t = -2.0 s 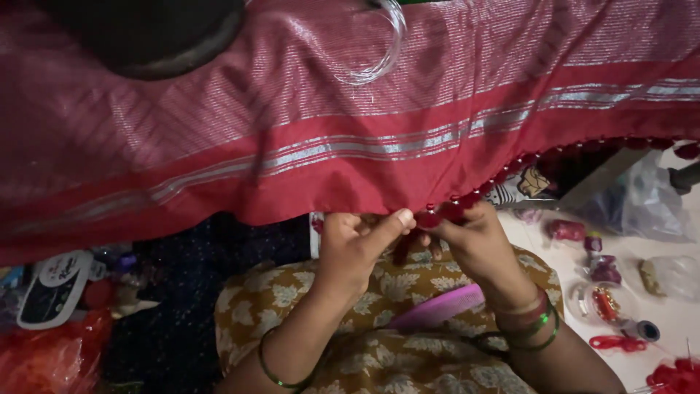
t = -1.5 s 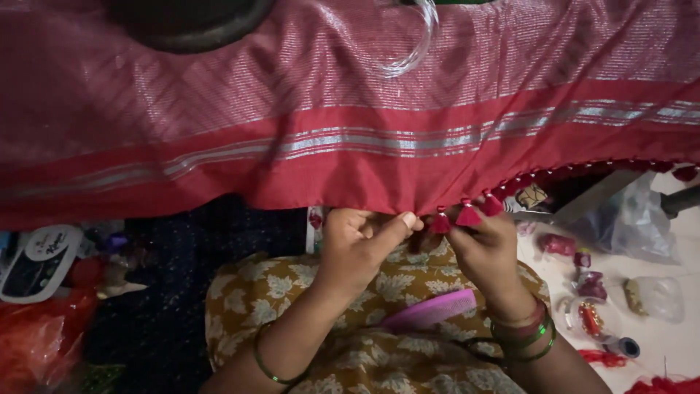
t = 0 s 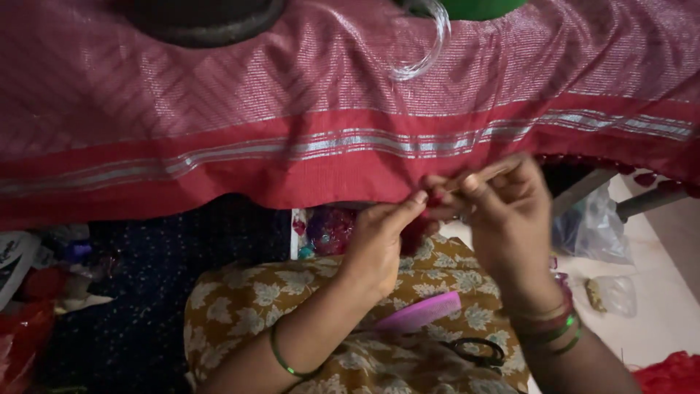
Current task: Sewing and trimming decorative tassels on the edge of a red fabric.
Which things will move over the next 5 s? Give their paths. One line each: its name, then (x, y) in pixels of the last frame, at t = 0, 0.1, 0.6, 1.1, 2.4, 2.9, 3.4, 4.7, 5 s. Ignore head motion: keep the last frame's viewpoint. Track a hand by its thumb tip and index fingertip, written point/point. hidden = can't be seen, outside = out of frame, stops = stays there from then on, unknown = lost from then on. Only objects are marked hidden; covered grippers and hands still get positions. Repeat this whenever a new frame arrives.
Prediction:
red fabric with silver stripes: (350, 115) (350, 115) (349, 112) (336, 115) (390, 113) (357, 107) (416, 111) (356, 107) (340, 99)
pink plastic comb: (418, 313) (418, 313) (418, 313) (418, 313) (424, 295) (506, 207) (420, 330) (403, 295) (403, 295)
dark red tassel thread bundle: (417, 228) (427, 208) (479, 201) (394, 220) (421, 222) (422, 235) hidden (393, 205) (390, 204)
thin metal crochet hook: (481, 175) (515, 160) hidden hidden hidden outside hidden hidden hidden
left hand: (416, 198)/(434, 202) (416, 198)/(433, 206) (411, 209)/(420, 214) (392, 213)/(404, 219) (414, 196)/(420, 194) (409, 193)/(415, 196) (411, 199)/(412, 193) (391, 210)/(402, 215) (387, 217)/(397, 220)
right hand: (476, 175)/(483, 171) (507, 157)/(516, 159) (612, 198)/(599, 205) (429, 233)/(404, 236) (432, 307)/(419, 294) (471, 217)/(457, 215) (460, 335)/(439, 315) (552, 226)/(546, 220) (419, 186)/(393, 187)

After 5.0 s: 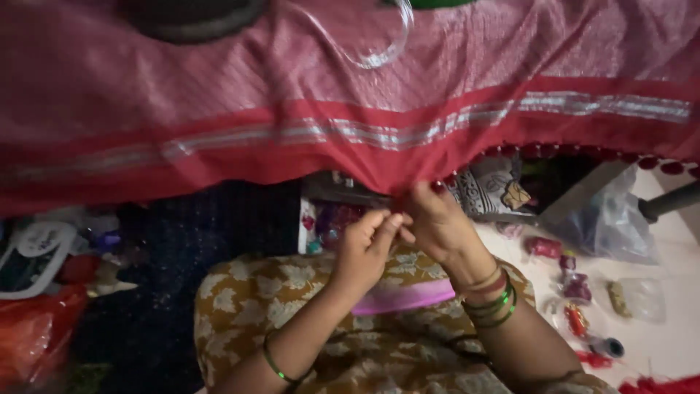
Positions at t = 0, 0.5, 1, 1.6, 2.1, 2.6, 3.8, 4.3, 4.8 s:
red fabric with silver stripes: (355, 101) (379, 105) (376, 108) (373, 112) (366, 104) (360, 107) (359, 110) (364, 105) (352, 100)
dark red tassel thread bundle: (399, 206) (429, 215) (421, 216) (411, 217) (416, 216) (422, 215) (418, 213) (390, 230) (390, 226)
left hand: (396, 219)/(406, 222) (427, 206)/(433, 214) (425, 208)/(430, 208) (402, 194)/(410, 198) (416, 203)/(426, 206) (420, 199)/(429, 206) (415, 195)/(426, 201) (420, 209)/(420, 210) (395, 202)/(400, 189)
right hand: (428, 188)/(402, 188) (433, 221)/(423, 226) (452, 92)/(437, 65) (601, 330)/(583, 319) (420, 253)/(409, 222) (439, 255)/(439, 239) (422, 256)/(428, 223) (455, 202)/(452, 196) (394, 183)/(383, 171)

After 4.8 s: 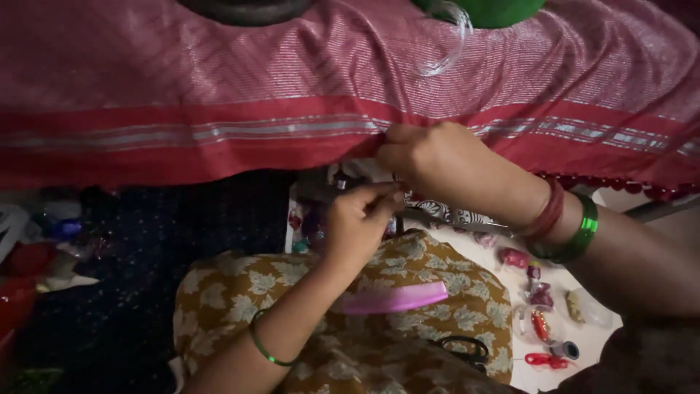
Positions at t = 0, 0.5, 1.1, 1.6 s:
red fabric with silver stripes: (355, 96) (367, 95) (373, 99) (366, 102)
left hand: (396, 199)/(400, 186) (405, 209)/(405, 206) (401, 203)/(398, 200) (403, 213)/(401, 205)
right hand: (401, 179)/(391, 166) (419, 211)/(416, 191) (409, 186)/(395, 172) (448, 225)/(431, 214)

